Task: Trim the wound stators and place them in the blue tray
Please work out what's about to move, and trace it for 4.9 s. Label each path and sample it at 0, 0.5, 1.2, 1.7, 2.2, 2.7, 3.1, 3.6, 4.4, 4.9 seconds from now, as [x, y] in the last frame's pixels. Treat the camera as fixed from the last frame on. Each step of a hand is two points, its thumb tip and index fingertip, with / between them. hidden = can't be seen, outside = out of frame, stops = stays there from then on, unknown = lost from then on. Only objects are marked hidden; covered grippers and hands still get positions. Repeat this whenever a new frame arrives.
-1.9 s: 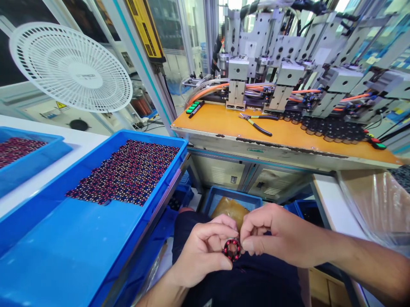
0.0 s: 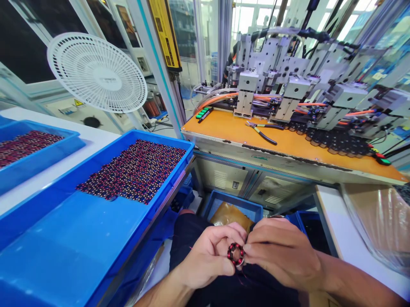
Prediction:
red-wire wound stator: [236, 254] [236, 249] [239, 238] [244, 254] [244, 243] [242, 232] [245, 246] [245, 233] [249, 236] [244, 229]
left hand: [235, 277]/[242, 248] [237, 277]/[245, 231] [232, 270]/[235, 248] [241, 257]/[251, 253] [235, 266]/[226, 241] [242, 246]/[243, 231] [229, 240]/[244, 225] [246, 263]/[233, 236] [250, 245]/[237, 235] [246, 241]/[239, 230]
right hand: [250, 257]/[246, 258] [254, 249]/[246, 253] [255, 237]/[250, 244] [256, 253]/[254, 265] [261, 237]/[255, 243] [259, 235]/[254, 239] [262, 242]/[255, 245] [264, 229]/[261, 234] [267, 231]/[264, 239] [251, 240]/[255, 254]

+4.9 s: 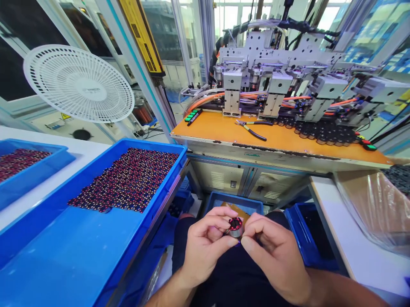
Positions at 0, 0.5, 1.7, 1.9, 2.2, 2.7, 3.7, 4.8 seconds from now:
red-wire wound stator: [235, 227] [238, 234] [241, 225] [240, 225] [231, 220] [234, 231] [211, 215] [221, 217]
green and black cutting pliers: [250, 129] [250, 129] [250, 129] [250, 129] [250, 129] [250, 129] [258, 141] [251, 244]
left hand: [238, 239]/[230, 228] [240, 252]/[232, 238] [242, 236]/[247, 220] [244, 234]/[246, 221] [233, 227]/[240, 218] [235, 241]/[244, 232] [211, 224]/[216, 219] [222, 225]/[229, 220]
right hand: [242, 237]/[247, 251] [243, 245]/[227, 237] [254, 236]/[249, 237] [251, 231]/[248, 233] [287, 214]/[284, 214] [251, 230]/[254, 242] [260, 152]/[261, 139] [257, 272]/[246, 233]

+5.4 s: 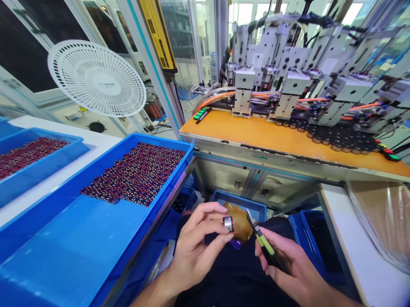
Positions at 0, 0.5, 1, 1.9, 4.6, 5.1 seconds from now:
green and black cutting pliers: [264, 241] [260, 255] [257, 256] [258, 241] [243, 129] [243, 129]
left hand: [226, 235]/[228, 232] [224, 237]/[217, 226] [224, 240]/[219, 228] [226, 239]/[211, 216] [107, 215]/[103, 213] unknown
right hand: [265, 263]/[253, 230] [271, 294]/[256, 240] [268, 292]/[253, 241] [261, 264]/[247, 229] unknown

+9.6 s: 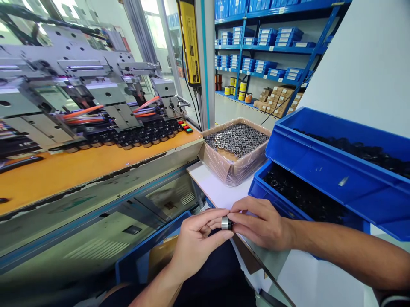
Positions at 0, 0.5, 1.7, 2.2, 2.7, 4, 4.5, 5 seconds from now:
bare steel stator core: [225, 223] [226, 222] [207, 222] [193, 227] [196, 219] [222, 228] [228, 230] [230, 225]
black plastic insulator cap: [230, 224] [229, 211] [203, 223] [189, 227] hidden hidden hidden hidden
black plastic insulator cap: hidden hidden hidden hidden hidden [228, 229] [229, 226] [230, 221]
left hand: [233, 235]/[231, 212] [233, 231]/[227, 212] [222, 233]/[216, 216] [206, 237]/[202, 220] [206, 232]/[201, 211] [232, 242]/[227, 218] [233, 238]/[232, 223] [229, 229]/[231, 212]

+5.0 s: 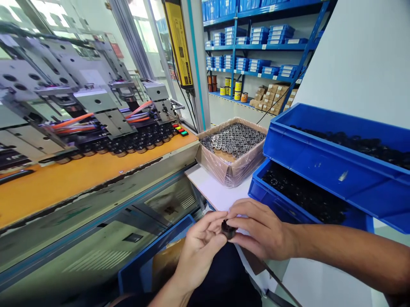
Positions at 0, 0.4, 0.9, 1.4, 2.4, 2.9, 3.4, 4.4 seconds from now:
bare steel stator core: [228, 230] [229, 230] [226, 227] [227, 231] [143, 145] hidden hidden hidden
left hand: [227, 234]/[228, 215] [229, 235]/[227, 225] [224, 232]/[223, 222] [228, 234]/[227, 226] [148, 150]/[146, 141] [220, 149]/[216, 145] [224, 150]/[221, 148] [227, 239]/[223, 227]
right hand: [234, 235]/[228, 229] [235, 231]/[227, 227] [233, 230]/[228, 224] [234, 232]/[226, 228] [270, 186]/[266, 188] [271, 195]/[273, 199] unknown

